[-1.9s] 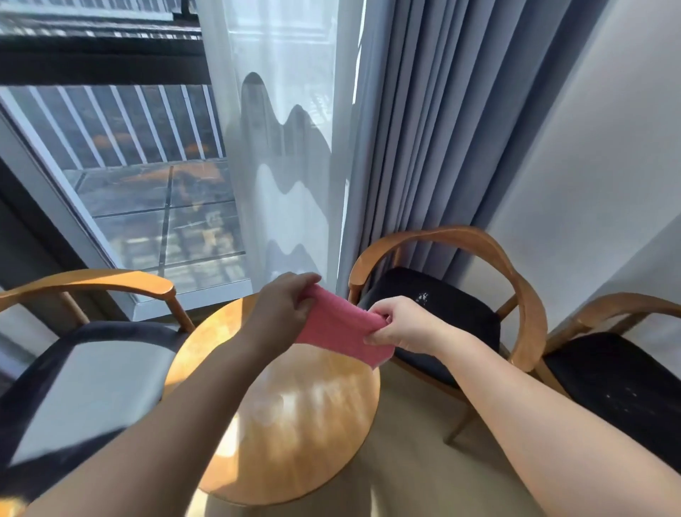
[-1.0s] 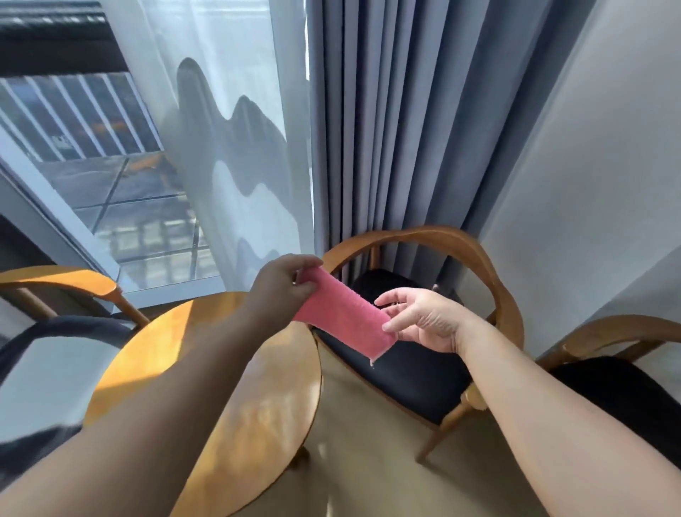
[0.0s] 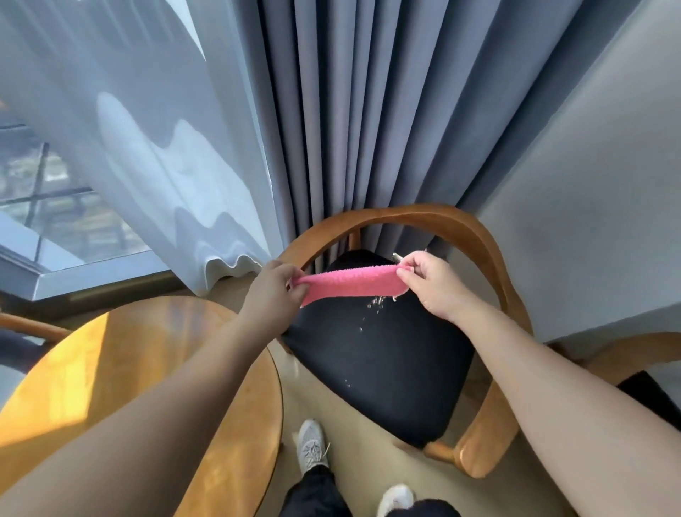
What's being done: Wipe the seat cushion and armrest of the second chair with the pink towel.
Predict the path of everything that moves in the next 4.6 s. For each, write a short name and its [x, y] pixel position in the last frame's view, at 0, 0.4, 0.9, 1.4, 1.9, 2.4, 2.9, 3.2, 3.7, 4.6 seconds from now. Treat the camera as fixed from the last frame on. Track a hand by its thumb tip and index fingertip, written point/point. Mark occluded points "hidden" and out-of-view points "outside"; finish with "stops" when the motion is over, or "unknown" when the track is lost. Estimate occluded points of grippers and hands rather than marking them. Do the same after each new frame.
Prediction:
pink towel: [353, 284] [350, 320] [324, 315] [319, 312] [318, 313] [309, 313] [314, 342] [317, 327] [326, 294] [342, 347]
left hand: [306, 281]/[307, 279] [316, 321]/[315, 320] [310, 338]/[302, 334] [290, 299]/[290, 291] [285, 276]/[292, 258] [287, 271]/[293, 260] [289, 281]/[295, 263] [289, 275]/[295, 259] [293, 277]/[300, 260] [295, 276]/[300, 260]
right hand: [399, 269]/[398, 273] [367, 284]/[361, 284] [321, 285]/[319, 281] [335, 302]/[329, 299] [314, 309]/[321, 292] [288, 316]/[289, 305] [297, 349]/[291, 329] [298, 329]/[297, 314] [307, 291]/[308, 282] [325, 347]/[330, 329]

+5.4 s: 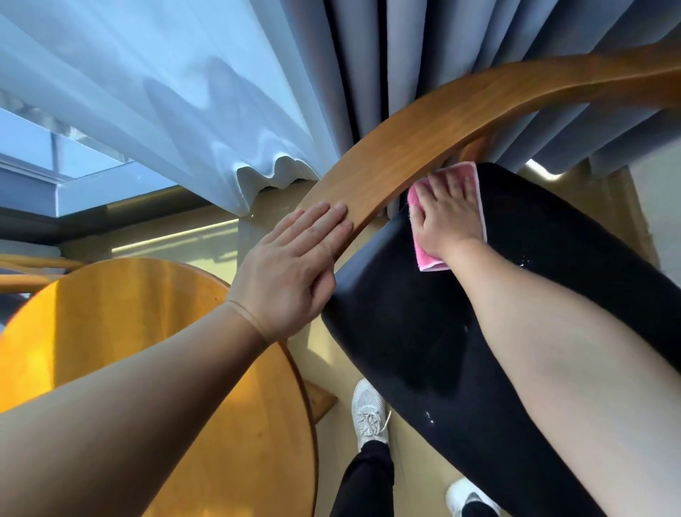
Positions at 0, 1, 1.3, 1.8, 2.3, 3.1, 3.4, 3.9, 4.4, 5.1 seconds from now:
pink towel: [447, 215] [476, 308] [483, 289] [491, 214] [545, 232] [461, 362] [461, 365] [449, 410] [531, 372] [603, 278]
left hand: [333, 259]/[349, 217] [443, 182]/[473, 122] [438, 178]/[477, 116] [435, 180]/[477, 116] [436, 177]/[477, 117] [433, 186]/[476, 137] [378, 323]/[427, 300] [402, 354]/[446, 320] [403, 362]/[442, 321] [404, 361]/[442, 320]
right hand: [415, 203]/[421, 183] [449, 293]/[468, 259] [455, 273]/[477, 242] [466, 190]/[491, 171] [528, 203]/[550, 195] [434, 343]/[463, 317] [433, 347]/[460, 319] [421, 407]/[440, 374] [512, 345]/[543, 323] [596, 249]/[615, 232]

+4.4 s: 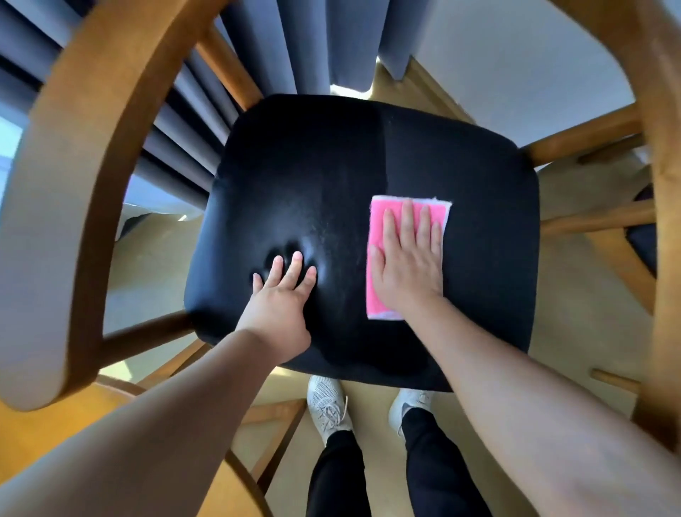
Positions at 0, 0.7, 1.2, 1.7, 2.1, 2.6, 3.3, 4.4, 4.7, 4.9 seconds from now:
pink towel: [406, 257] [415, 144] [456, 171] [452, 284] [448, 336] [480, 201] [506, 228] [385, 343] [285, 316] [279, 307]
left hand: [295, 322]/[311, 262] [296, 322]/[311, 261] [296, 319]/[312, 261] [295, 318]/[311, 261] [333, 311]/[355, 254] [345, 316]/[368, 263] [343, 316]/[366, 263] [213, 428]/[241, 372] [156, 447]/[188, 392] [151, 439]/[178, 380]
right hand: [377, 244]/[394, 210] [391, 119]/[402, 99] [430, 156]/[449, 125] [427, 273]/[448, 241] [420, 325]/[442, 292] [456, 184]/[484, 158] [495, 211]/[525, 193] [359, 339]/[378, 301] [251, 322]/[252, 278] [242, 311]/[242, 267]

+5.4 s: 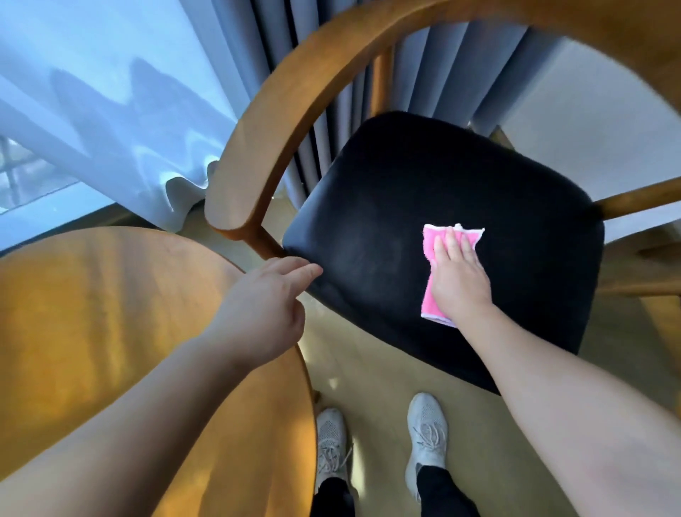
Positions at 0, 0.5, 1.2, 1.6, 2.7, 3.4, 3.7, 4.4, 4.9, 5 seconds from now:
pink towel: [450, 272] [590, 309] hidden hidden [236, 169] [239, 193] [241, 185] [305, 100] [345, 60] [346, 60]
left hand: [289, 297]/[319, 263] [398, 343]/[397, 234] unknown
right hand: [440, 263]/[444, 232] [602, 149]/[549, 110] unknown

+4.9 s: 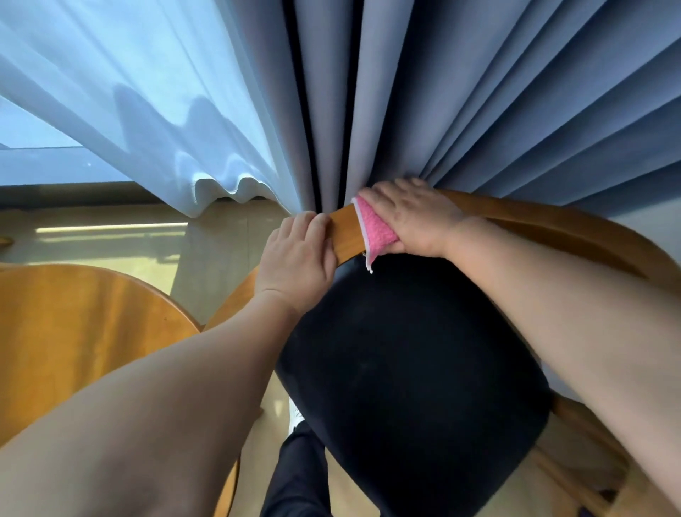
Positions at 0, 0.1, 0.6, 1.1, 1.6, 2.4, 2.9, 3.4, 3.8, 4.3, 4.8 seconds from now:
pink towel: [378, 226] [379, 226] [473, 215] [513, 225] [514, 231] [647, 305] [641, 313] [643, 332] [631, 388] [622, 436] [611, 509]
left hand: [327, 244]/[321, 220] [328, 244]/[322, 220] [351, 257]/[341, 223] [391, 261]/[408, 216] [451, 260]/[492, 202] [453, 260]/[493, 200] [568, 283]/[650, 240] [573, 307]/[669, 273] [575, 304]/[673, 272] [568, 384]/[633, 343] [493, 462]/[550, 419]
right hand: [375, 255]/[362, 186] [376, 255]/[363, 186] [470, 232]/[481, 195] [509, 232]/[522, 201] [507, 233]/[519, 196] [642, 298]/[673, 264] [633, 307]/[680, 278] [632, 326]/outside [629, 378]/[674, 362] [630, 430]/[667, 419] [589, 501]/outside

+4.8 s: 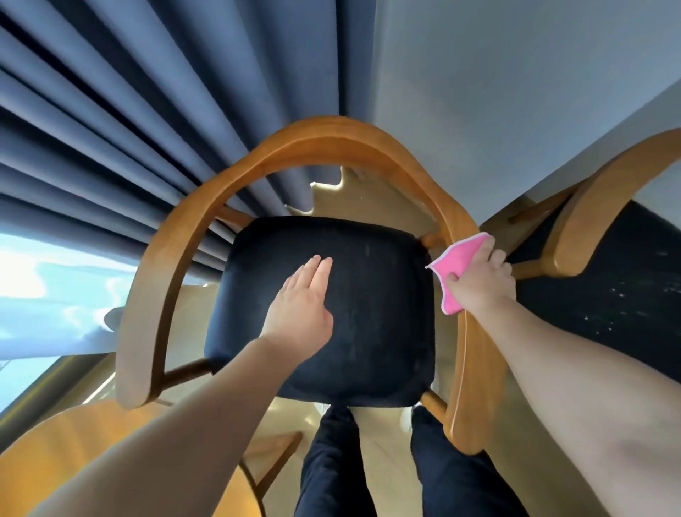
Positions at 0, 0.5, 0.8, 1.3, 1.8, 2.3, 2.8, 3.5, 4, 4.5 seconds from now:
pink towel: [459, 268] [465, 282] [470, 304] [466, 380] [430, 499] outside [316, 395] [289, 218] [295, 163] [374, 177]
left hand: [320, 300]/[323, 250] [346, 400]/[327, 347] [341, 440]/[321, 387] outside/[281, 462] outside outside [297, 394]/[288, 401] [209, 266]/[177, 227] [217, 253]/[173, 226] [219, 254]/[172, 225]
right hand: [446, 275]/[492, 236] [447, 304]/[496, 255] [450, 324]/[503, 280] [441, 394]/[510, 370] [442, 511]/[433, 496] outside [313, 421]/[300, 380] [297, 215]/[276, 206] [307, 190]/[293, 181] [380, 199]/[361, 179]

